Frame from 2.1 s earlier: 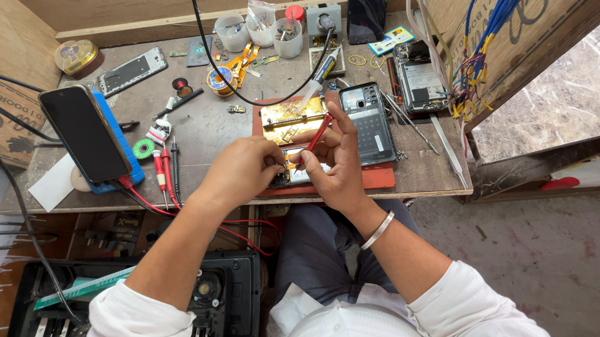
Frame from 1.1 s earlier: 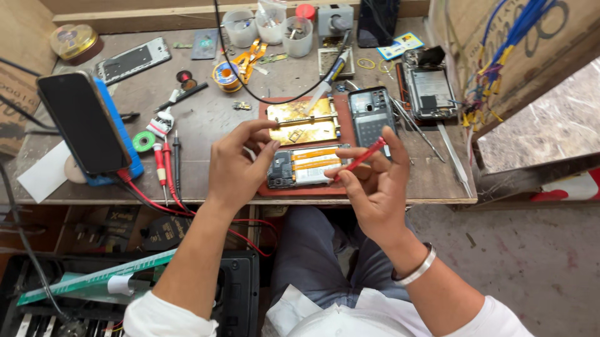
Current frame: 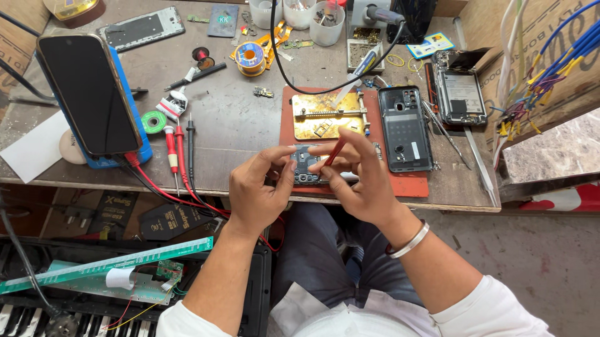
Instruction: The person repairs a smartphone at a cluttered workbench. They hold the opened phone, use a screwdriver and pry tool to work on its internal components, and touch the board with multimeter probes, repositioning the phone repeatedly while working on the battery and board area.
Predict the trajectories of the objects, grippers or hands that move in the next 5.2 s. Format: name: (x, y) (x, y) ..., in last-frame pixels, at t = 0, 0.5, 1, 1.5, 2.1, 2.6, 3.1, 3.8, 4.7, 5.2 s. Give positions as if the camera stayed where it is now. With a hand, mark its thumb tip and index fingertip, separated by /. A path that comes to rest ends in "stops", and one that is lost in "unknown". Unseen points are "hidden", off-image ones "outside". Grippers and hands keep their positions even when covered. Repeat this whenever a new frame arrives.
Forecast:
red precision screwdriver: (334, 154) (319, 166) (323, 158) (321, 163) (320, 163) (324, 156) stops
left hand: (294, 162)/(292, 147) (295, 160)/(291, 147) (288, 164)/(283, 154) (285, 167)/(279, 155) (287, 168)/(283, 155) (287, 168)/(284, 156) (281, 148)/(273, 137) (289, 161)/(283, 145) (290, 176)/(287, 159) (288, 176)/(285, 159)
right hand: (326, 170)/(340, 127) (321, 174)/(310, 154) (312, 169)/(321, 140) (323, 163)/(320, 141) (318, 167)/(315, 145) (313, 170)/(328, 134) (317, 167)/(325, 137) (314, 169)/(331, 132) (328, 173)/(339, 133) (337, 179)/(322, 126)

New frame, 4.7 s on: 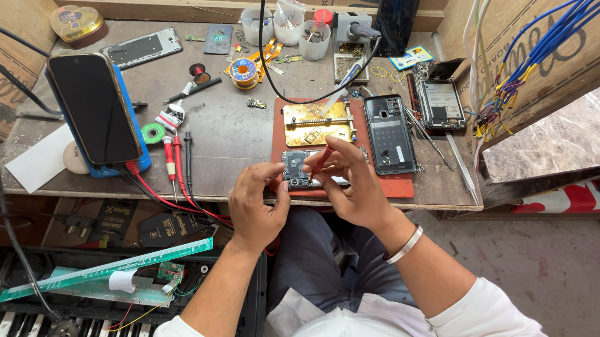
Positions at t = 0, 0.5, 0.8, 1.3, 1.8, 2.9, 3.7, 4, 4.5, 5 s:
red precision screwdriver: (321, 161) (318, 163) (304, 171) (297, 178) (290, 182) (271, 188) (267, 192) (271, 188) stops
left hand: (284, 182)/(281, 165) (282, 183)/(279, 165) (282, 183)/(275, 164) (281, 183)/(276, 164) (278, 183)/(274, 163) (270, 186)/(255, 166) (267, 186)/(250, 164) (267, 187)/(253, 167) stops
right hand: (320, 178)/(328, 139) (329, 184)/(313, 134) (311, 188)/(298, 142) (307, 189)/(293, 149) (309, 190)/(290, 154) (287, 191)/(275, 169) (280, 187)/(271, 177) (283, 191)/(279, 176) (282, 191)/(277, 177) (284, 192)/(267, 173)

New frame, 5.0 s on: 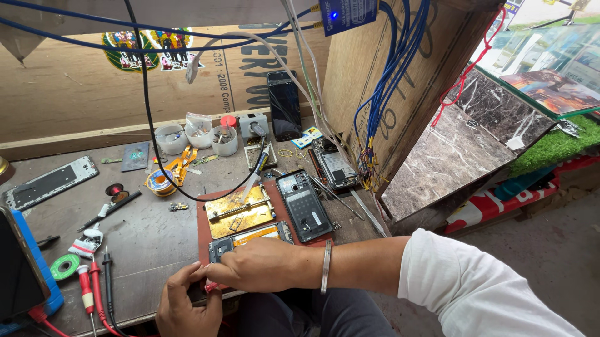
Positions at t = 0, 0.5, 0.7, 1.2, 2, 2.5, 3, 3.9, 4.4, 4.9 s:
red precision screwdriver: (214, 285) (233, 264) (243, 245) (245, 253) (235, 271) (225, 281) (237, 266) (315, 181) (279, 194) (256, 209)
left hand: (213, 283)/(194, 264) (221, 272)/(210, 258) (223, 268)/(211, 257) (224, 268)/(214, 255) (227, 274)/(213, 256) (228, 278)/(214, 255) (223, 275)/(214, 258) (221, 272)/(210, 260) (225, 270)/(215, 259) (226, 270)/(217, 260)
right hand: (227, 283)/(206, 269) (244, 277)/(239, 251) (256, 259)/(247, 233) (259, 264)/(247, 240) (248, 273)/(243, 259) (242, 271)/(238, 261) (255, 268)/(246, 248) (316, 194)/(317, 172) (276, 205)/(283, 165) (252, 219)/(252, 186)

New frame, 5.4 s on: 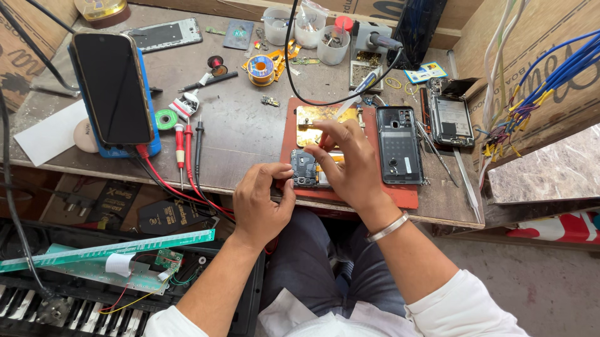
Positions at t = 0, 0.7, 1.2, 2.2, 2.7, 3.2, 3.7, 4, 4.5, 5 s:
red precision screwdriver: (323, 140) (324, 141) (328, 143) (328, 141) (326, 145) (331, 139) (331, 138) (350, 134) (314, 144) (302, 153)
right hand: (309, 149)/(318, 121) (319, 150)/(323, 124) (322, 148)/(329, 122) (320, 149)/(332, 119) (324, 149)/(332, 120) (317, 148)/(334, 115) (324, 149)/(336, 115) (339, 144)/(356, 106) (317, 159)/(306, 125) (312, 163)/(303, 136)

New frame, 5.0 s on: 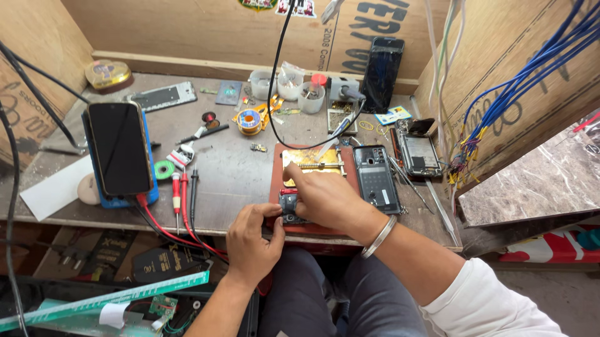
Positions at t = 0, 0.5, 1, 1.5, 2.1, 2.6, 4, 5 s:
red precision screwdriver: (291, 191) (286, 191) (279, 197) (287, 188) (384, 165) (354, 157) (297, 171) (297, 172)
right hand: (301, 200)/(291, 176) (296, 203)/(293, 175) (294, 204)/(286, 177) (296, 202)/(292, 172) (378, 176)/(388, 155) (357, 163)/(361, 127) (287, 178)/(290, 155) (295, 177)/(295, 152)

